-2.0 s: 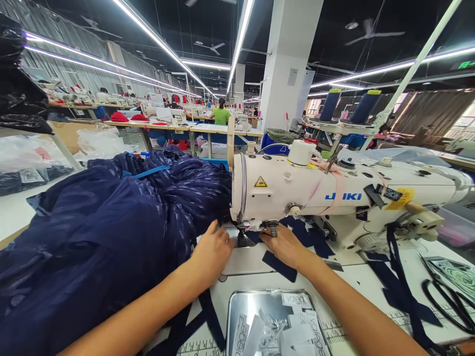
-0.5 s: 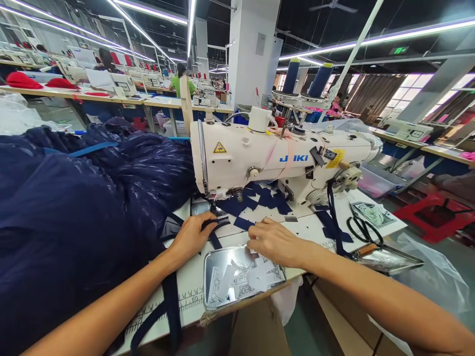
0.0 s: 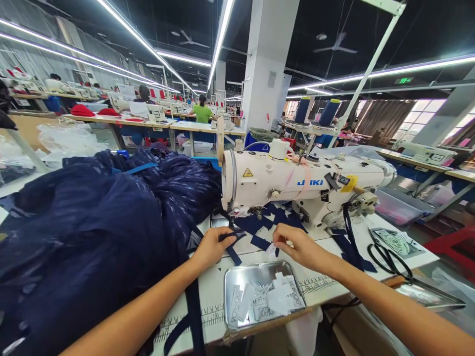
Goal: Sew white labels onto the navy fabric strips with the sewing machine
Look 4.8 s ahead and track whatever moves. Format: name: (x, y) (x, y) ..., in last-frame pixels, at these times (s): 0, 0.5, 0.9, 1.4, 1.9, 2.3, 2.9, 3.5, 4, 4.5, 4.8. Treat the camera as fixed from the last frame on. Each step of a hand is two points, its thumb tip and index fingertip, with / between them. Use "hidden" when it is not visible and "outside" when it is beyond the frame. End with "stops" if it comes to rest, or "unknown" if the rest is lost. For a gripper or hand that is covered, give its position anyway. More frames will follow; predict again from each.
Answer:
long navy fabric strip: (229, 239) (228, 250) (226, 251) (223, 255) (232, 240) (225, 243) (228, 240) (230, 238) stops
white label: (272, 251) (234, 238) (234, 233) (233, 238) (233, 237) (226, 237) (229, 236) stops
short navy fabric piece: (260, 242) (262, 243) (263, 243) (264, 243) (258, 235) (237, 238) (235, 239) (239, 236) (237, 236) (237, 239) (236, 240)
left hand: (239, 237)/(235, 243) (238, 231)/(234, 241) (241, 235)/(235, 239) (235, 238)/(232, 244) (232, 244)/(229, 246) (224, 248)/(220, 252) (229, 243)/(224, 251) (230, 244)/(230, 245) (229, 244)/(227, 251) stops
right hand: (273, 244)/(275, 250) (238, 229)/(242, 231) (236, 230)/(240, 233) (256, 235)/(258, 232) (262, 236)/(259, 241) (241, 232)/(237, 232) (239, 236)/(238, 241) (238, 236)/(237, 241) (237, 236)/(235, 241) (238, 234)/(239, 241) (238, 240)/(232, 246)

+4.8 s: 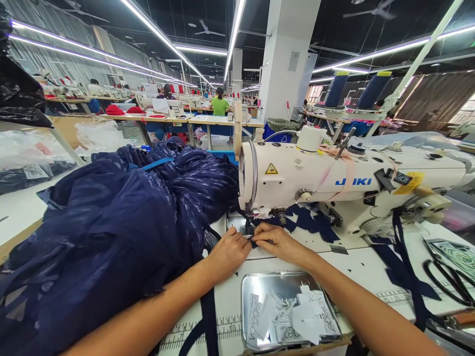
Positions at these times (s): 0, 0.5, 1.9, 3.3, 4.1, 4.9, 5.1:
long navy fabric strip: (250, 241) (251, 240) (251, 237) (252, 229) stops
short navy fabric piece: (254, 242) (254, 239) (251, 230) stops
left hand: (247, 246)/(245, 251) (247, 245)/(244, 255) (243, 253)/(250, 255) (248, 243)/(254, 243) (249, 240)/(257, 236) (247, 234)/(246, 237) (249, 234)/(245, 240)
right hand: (256, 242)/(250, 248) (259, 246)/(254, 253) (264, 242)/(253, 238) (265, 233)/(252, 227) (263, 227)/(250, 224) (260, 237)/(249, 234) (261, 236)/(250, 237)

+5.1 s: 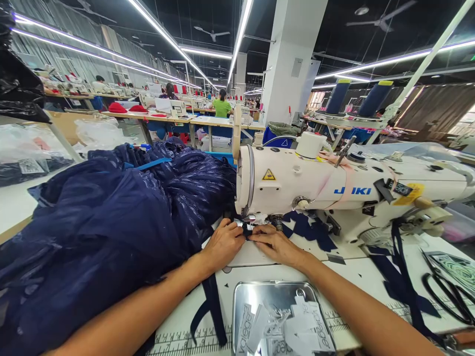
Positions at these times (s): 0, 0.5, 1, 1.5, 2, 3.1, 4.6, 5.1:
left hand: (244, 240)/(240, 245) (229, 230)/(237, 233) (236, 239)/(243, 239) (220, 245)/(237, 231) (225, 250)/(240, 244) (231, 246)/(246, 239) (235, 232)/(240, 225) (235, 231)/(240, 224)

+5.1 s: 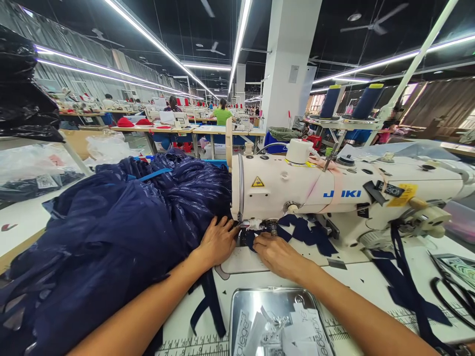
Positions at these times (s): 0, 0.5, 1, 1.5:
left hand: (234, 238)/(239, 231) (237, 234)/(238, 231) (230, 237)/(236, 235) (236, 250)/(233, 253)
right hand: (261, 250)/(257, 256) (257, 250)/(254, 253) (265, 240)/(262, 243) (262, 246)/(262, 242)

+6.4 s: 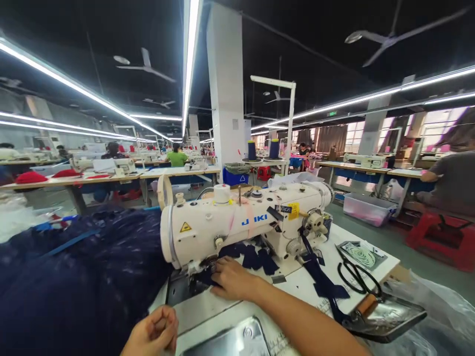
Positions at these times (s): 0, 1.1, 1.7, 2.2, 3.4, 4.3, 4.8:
long navy fabric strip: hidden outside outside outside (188, 310) (158, 353) (170, 345)
white label: hidden hidden hidden hidden hidden (174, 340) (180, 333)
left hand: (185, 316)/(175, 327) outside outside outside (197, 300)/(193, 309) (179, 321)/(180, 341) (186, 327)/(181, 339)
right hand: (211, 293)/(217, 282) (218, 292)/(217, 290) (218, 291)/(215, 287) (217, 291)/(215, 287) (236, 345)/(237, 345) (193, 339)/(191, 338) (192, 312)/(195, 316)

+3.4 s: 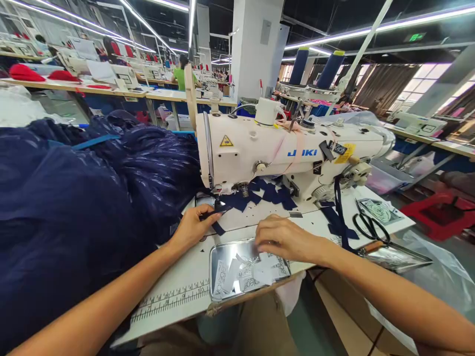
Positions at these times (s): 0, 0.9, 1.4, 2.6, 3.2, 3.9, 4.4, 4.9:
long navy fabric strip: (214, 221) (196, 244) (203, 241) (207, 224) (214, 222) (215, 223) (217, 222) (218, 214)
white label: hidden (208, 238) (211, 234) (209, 214) (212, 216) (214, 217) (216, 217) hidden
short navy fabric piece: hidden hidden hidden (266, 194) (232, 215) (221, 220) (221, 219) (217, 207)
left hand: (222, 215)/(217, 220) (214, 226)/(214, 240) (218, 232)/(212, 238) (212, 218)/(213, 224) (213, 225)/(208, 230) (214, 227)/(212, 232) (211, 227)/(208, 233) (216, 226)/(220, 230)
right hand: (259, 249)/(258, 249) (226, 240)/(222, 240) (221, 222)/(222, 226) (264, 199)/(265, 198) (238, 210)/(237, 217) (223, 218)/(223, 225) (225, 227)/(220, 233) (228, 215)/(219, 214)

